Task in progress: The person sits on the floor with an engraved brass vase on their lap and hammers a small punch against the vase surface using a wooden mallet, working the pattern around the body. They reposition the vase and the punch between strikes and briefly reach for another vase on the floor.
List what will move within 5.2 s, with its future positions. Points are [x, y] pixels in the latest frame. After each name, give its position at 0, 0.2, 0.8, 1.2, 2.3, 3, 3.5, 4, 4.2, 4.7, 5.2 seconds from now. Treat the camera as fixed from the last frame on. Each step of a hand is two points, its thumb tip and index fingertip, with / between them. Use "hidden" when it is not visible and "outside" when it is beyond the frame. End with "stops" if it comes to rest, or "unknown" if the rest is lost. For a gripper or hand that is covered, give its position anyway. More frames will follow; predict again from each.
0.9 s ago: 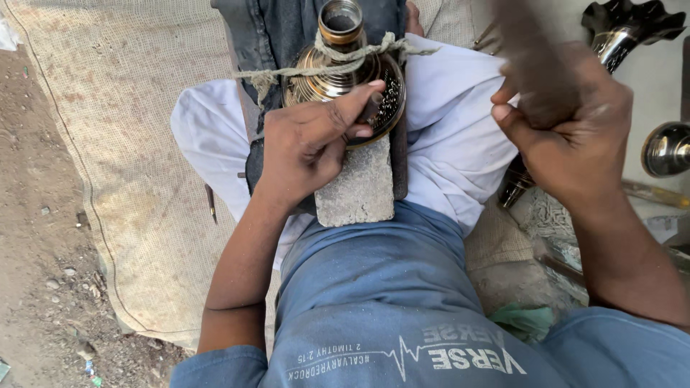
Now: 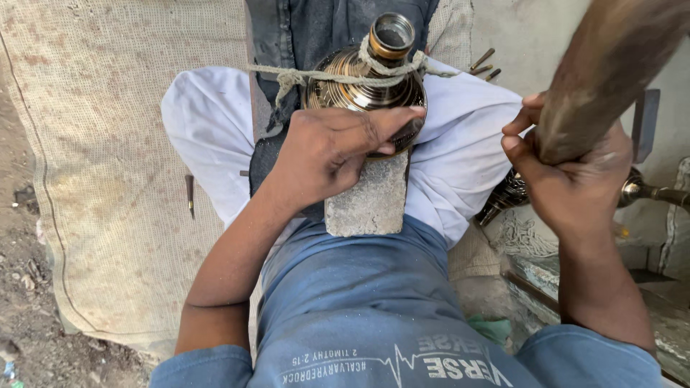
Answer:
wooden mallet stick: [598, 81] [602, 74] [491, 120] [485, 115] [477, 99] [475, 89] [509, 67] [522, 64] [453, 93] [460, 74] [432, 99]
small metal punch: [408, 127] [403, 125] hidden hidden hidden hidden [366, 104] [348, 112] [344, 118] [329, 119] [326, 117]
left hand: [369, 147]/[408, 119] [369, 146]/[408, 110] [356, 143]/[388, 125] [353, 138]/[386, 99] [348, 133]/[370, 90] [339, 125]/[353, 79] [327, 128]/[354, 102] [318, 127]/[353, 94] [315, 131]/[349, 102] [319, 131]/[343, 101] [315, 124]/[333, 111]
right hand: [518, 141]/[533, 124] [519, 134]/[534, 106] [515, 131]/[520, 106] [509, 130]/[530, 96] [489, 107]/[510, 75] [488, 106]/[496, 81] [490, 98]/[488, 67] [493, 108]/[497, 75] [485, 117]/[482, 87] [498, 125]/[483, 77] [493, 115]/[475, 91]

